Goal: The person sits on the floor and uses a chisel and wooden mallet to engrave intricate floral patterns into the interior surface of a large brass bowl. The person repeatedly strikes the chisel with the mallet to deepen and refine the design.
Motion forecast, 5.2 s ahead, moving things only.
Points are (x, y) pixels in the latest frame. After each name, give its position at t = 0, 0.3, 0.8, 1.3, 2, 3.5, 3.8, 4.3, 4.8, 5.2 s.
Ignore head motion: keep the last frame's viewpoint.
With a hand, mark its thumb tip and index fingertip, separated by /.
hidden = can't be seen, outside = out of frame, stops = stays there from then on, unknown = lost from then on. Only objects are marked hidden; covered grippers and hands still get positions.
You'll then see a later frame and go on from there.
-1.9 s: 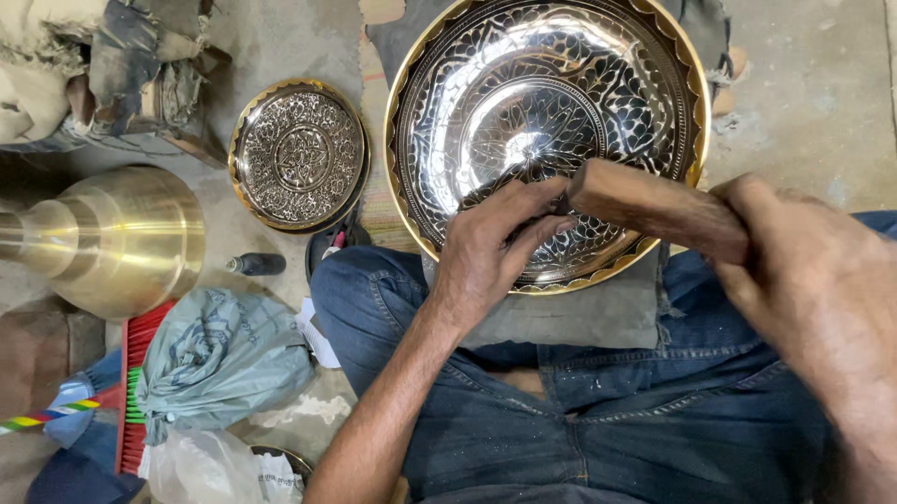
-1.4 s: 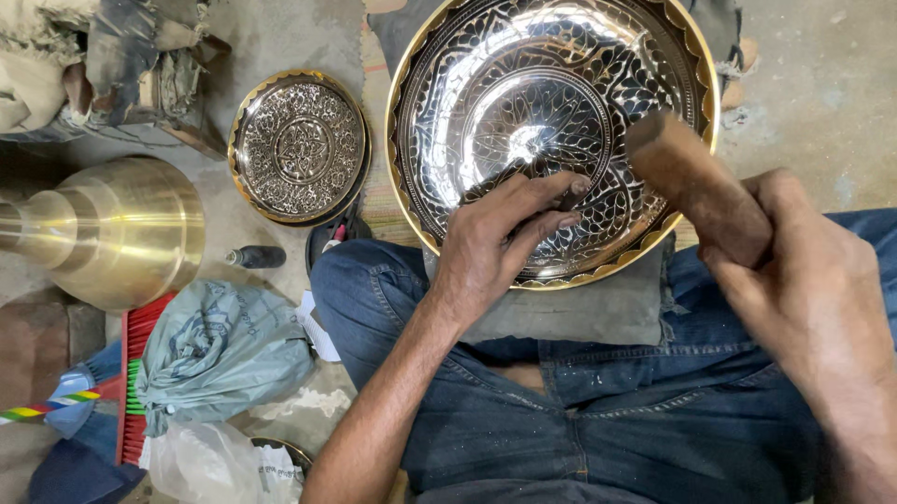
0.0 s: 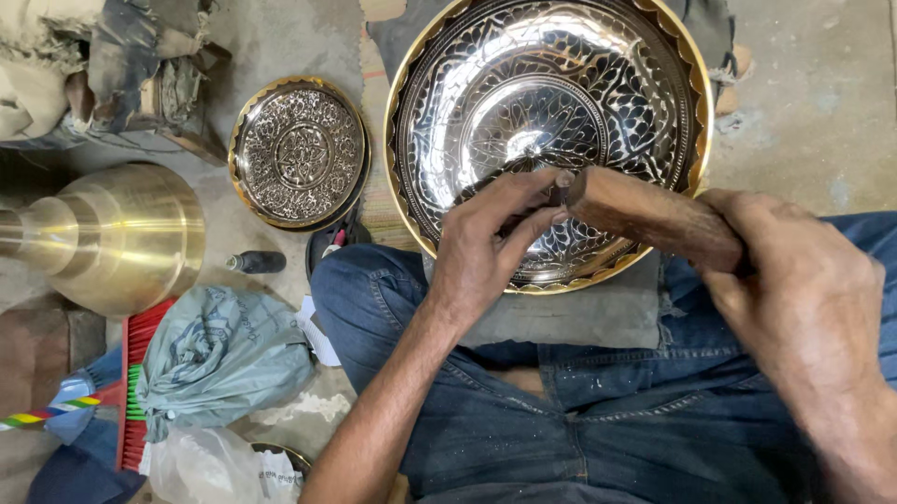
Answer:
wooden mallet stick: (659, 218) (725, 174) (657, 201) (680, 188) (653, 202) (653, 167) (659, 151) (651, 155) (664, 131) (655, 164)
small metal chisel: (559, 189) (559, 186) (554, 190) (560, 186) (558, 192) (551, 177) (551, 175) (548, 179) (552, 170) (546, 177)
left hand: (555, 217)/(555, 174) (557, 214)/(553, 171) (555, 213)/(553, 169) (554, 216)/(556, 173) (555, 217)/(559, 171) (555, 200)/(546, 161) stops
right hand: (709, 259)/(716, 210) (729, 230)/(750, 161) (705, 242)/(717, 201) (701, 233)/(730, 190) (709, 254)/(735, 221) (699, 216)/(712, 143) (709, 190)/(721, 124) (706, 179)/(717, 137) (719, 194)/(737, 147) (725, 202)/(731, 155)

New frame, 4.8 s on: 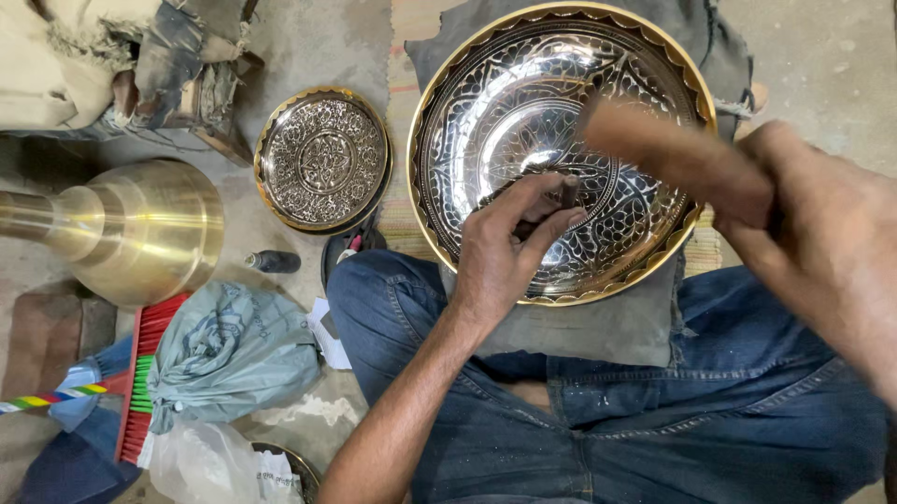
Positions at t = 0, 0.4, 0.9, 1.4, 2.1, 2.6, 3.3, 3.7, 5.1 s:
wooden mallet stick: (678, 160) (669, 190) (700, 145) (700, 142) (819, 100) (710, 161) (711, 157) (712, 179) (719, 172)
small metal chisel: (568, 190) (562, 196) (570, 191) (569, 193) (571, 190) (573, 192) (574, 193) (578, 192) (580, 212)
left hand: (572, 221)/(563, 180) (572, 217)/(561, 179) (573, 222)/(565, 182) (569, 218)/(565, 180) (572, 221)/(569, 184) (573, 218)/(569, 180) (572, 220)/(571, 181) (574, 222)/(576, 180) (588, 239)/(585, 202)
right hand: (729, 222)/(749, 179) (736, 230)/(743, 186) (727, 214)/(752, 167) (729, 216)/(758, 163) (740, 156)/(782, 138) (727, 216)/(750, 174) (731, 236)/(750, 195) (735, 244)/(764, 188) (679, 228)/(696, 183)

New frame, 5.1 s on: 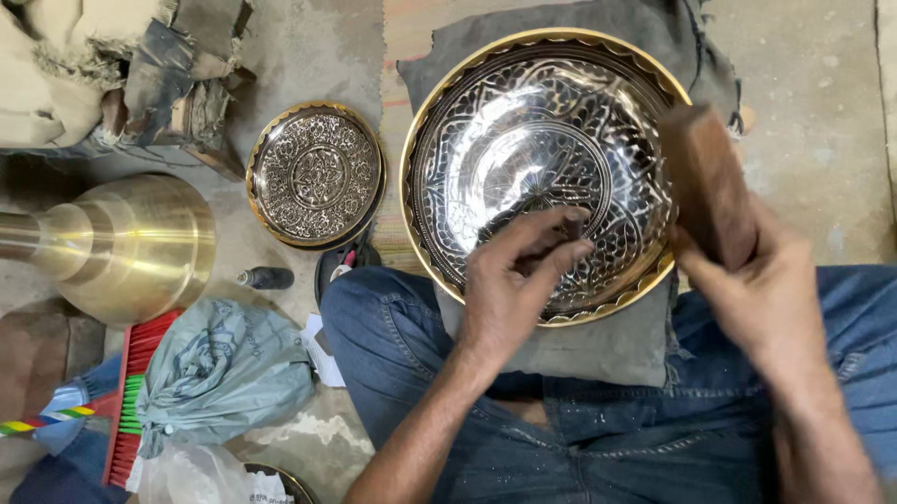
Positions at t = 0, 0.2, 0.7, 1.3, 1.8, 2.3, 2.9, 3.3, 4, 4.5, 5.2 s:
large engraved brass bowl: (548, 176) (573, 181) stops
wooden mallet stick: (709, 186) (683, 257) (678, 268) (695, 276) (716, 270) (739, 268) (692, 290) (683, 290) (719, 289) (660, 295) (650, 283)
small metal chisel: (573, 227) (588, 252) (597, 264) (604, 265) (603, 265) (600, 267) (593, 277) (594, 278) (604, 281) (585, 286) (573, 271)
left hand: (582, 254)/(579, 217) (596, 274)/(592, 235) (596, 292)/(595, 251) (595, 295)/(597, 260) (595, 293)/(600, 256) (595, 293)/(601, 257) (590, 299)/(595, 265) (589, 301)/(597, 265) (582, 309)/(594, 273) (586, 309)/(589, 285) (571, 298)/(571, 263)
right hand: (671, 242)/(687, 197) (660, 305)/(674, 267) (682, 325)/(714, 300) (732, 338)/(741, 271) (749, 318)/(755, 270) (753, 320)/(782, 286) (734, 340)/(744, 298) (733, 351)/(738, 303) (725, 359)/(763, 322) (710, 358)/(723, 311) (672, 346)/(698, 301)

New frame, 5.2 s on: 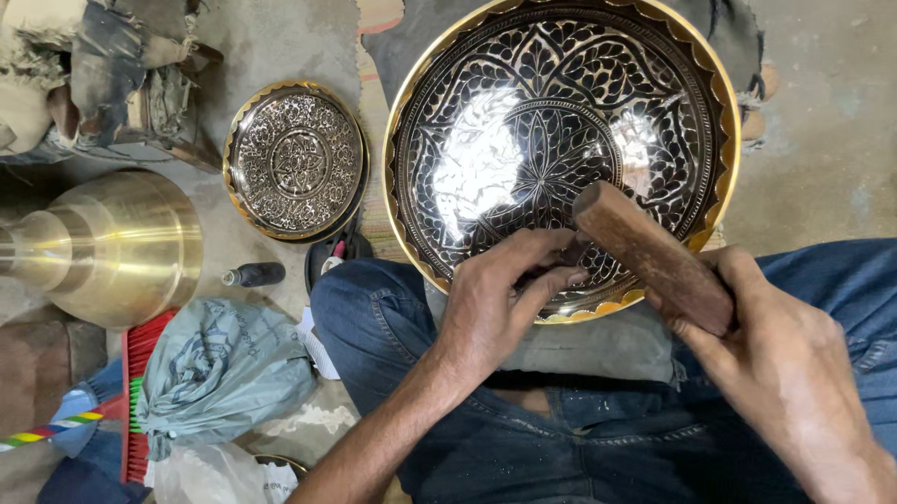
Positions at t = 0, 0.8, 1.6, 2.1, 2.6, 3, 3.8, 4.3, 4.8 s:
wooden mallet stick: (656, 258) (721, 241) (711, 245) (666, 268) (670, 264) (718, 204) (763, 150) (734, 155) (693, 249)
small metal chisel: (573, 252) (581, 251) (583, 257) (572, 263) (570, 266) (440, 216) (593, 313) (593, 245) (587, 245)
left hand: (571, 281)/(570, 243) (576, 278)/(575, 240) (572, 283)/(578, 243) (572, 287)/(577, 245) (574, 290)/(580, 254) (451, 236)/(434, 203) (590, 318)/(585, 296) (597, 278)/(587, 237) (590, 275)/(589, 230)
right hand: (680, 323)/(708, 274) (731, 312)/(762, 272) (728, 307)/(762, 264) (715, 317)/(730, 275) (720, 320)/(738, 277) (684, 265)/(744, 252) (702, 219)/(747, 177) (692, 214)/(749, 177) (734, 316)/(737, 235)

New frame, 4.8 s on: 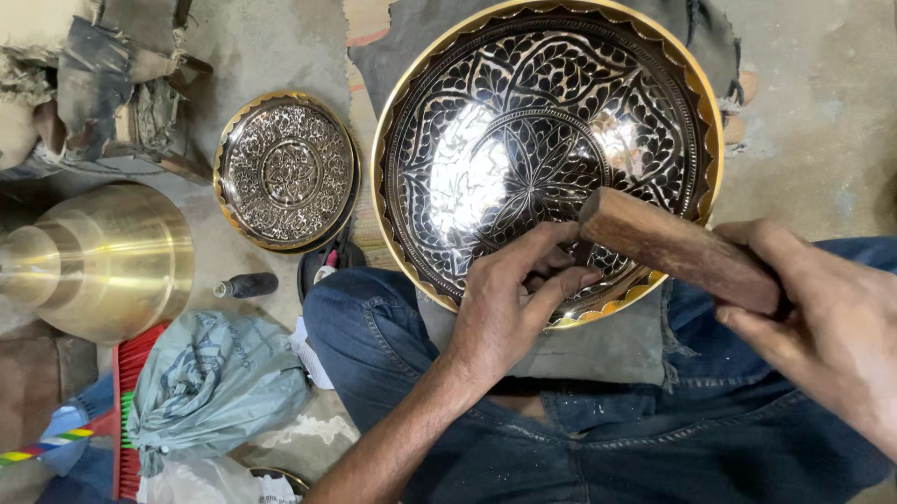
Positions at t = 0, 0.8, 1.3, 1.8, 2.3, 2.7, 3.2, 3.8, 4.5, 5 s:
wooden mallet stick: (683, 251) (717, 205) (734, 204) (704, 243) (703, 247) (835, 163) (702, 265) (707, 266) (783, 208) (730, 182)
small metal chisel: (579, 249) (586, 245) (588, 245) (588, 248) (589, 250) (594, 250) (589, 254) (594, 252) (599, 251) (432, 219)
left hand: (583, 279)/(580, 235) (587, 279)/(579, 236) (589, 280)/(581, 238) (589, 283)/(584, 239) (591, 284)/(587, 242) (589, 282)/(586, 243) (587, 284)/(586, 243) (590, 285)/(589, 243) (589, 287)/(589, 245) (434, 244)/(419, 216)
right hand: (726, 316)/(726, 237) (759, 281)/(766, 234) (751, 272)/(769, 216) (775, 285)/(765, 253) (766, 294)/(753, 256) (770, 225)/(787, 214) (748, 312)/(743, 271) (757, 295)/(775, 296) (767, 282)/(803, 241) (696, 260)/(729, 255)

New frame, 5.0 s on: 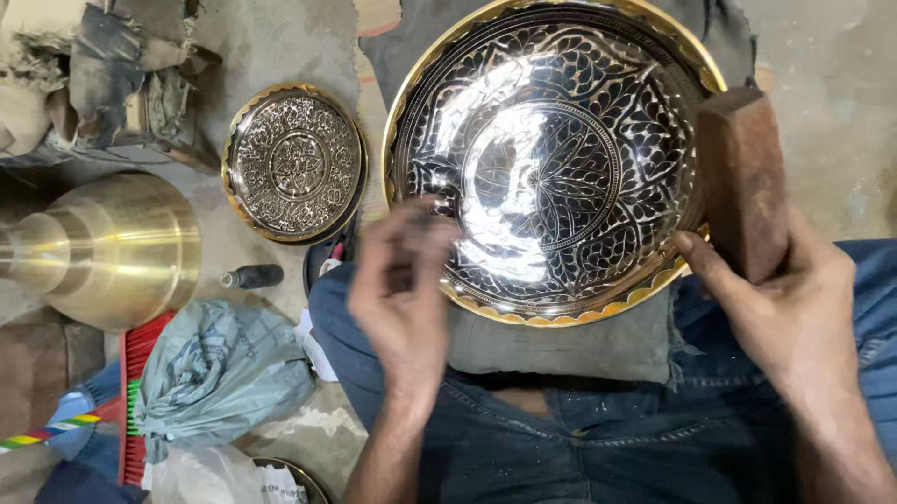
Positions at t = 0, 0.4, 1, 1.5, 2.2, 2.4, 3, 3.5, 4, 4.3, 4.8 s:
large engraved brass bowl: (558, 157) (601, 164) (566, 160) (555, 160) stops
wooden mallet stick: (740, 182) (860, 284) (792, 98) (751, 134) (725, 207) (713, 208) (726, 217) (757, 200) (736, 230) outside (733, 235)
small metal chisel: (439, 213) (375, 223) (388, 204) (616, 220) (622, 226) (622, 233) (624, 235) (630, 230) (626, 237) (634, 228) (622, 239)
left hand: (441, 238)/(425, 210) (394, 235)/(381, 213) (404, 216)/(389, 197) (623, 254)/(612, 210) (621, 263)/(616, 224) (627, 263)/(623, 229) (621, 265)/(619, 221) (623, 265)/(618, 220) (627, 268)/(621, 226) stops
right hand: (704, 259)/(737, 256) (738, 230)/(763, 195) (714, 154)/(748, 134) (714, 193)/(763, 148) (766, 254)/(751, 179) (757, 248)/(747, 179) (762, 252)/(757, 199) (793, 258)/(790, 202) (808, 267)/(805, 216) (826, 202)/(835, 210) (781, 271)/(779, 223)

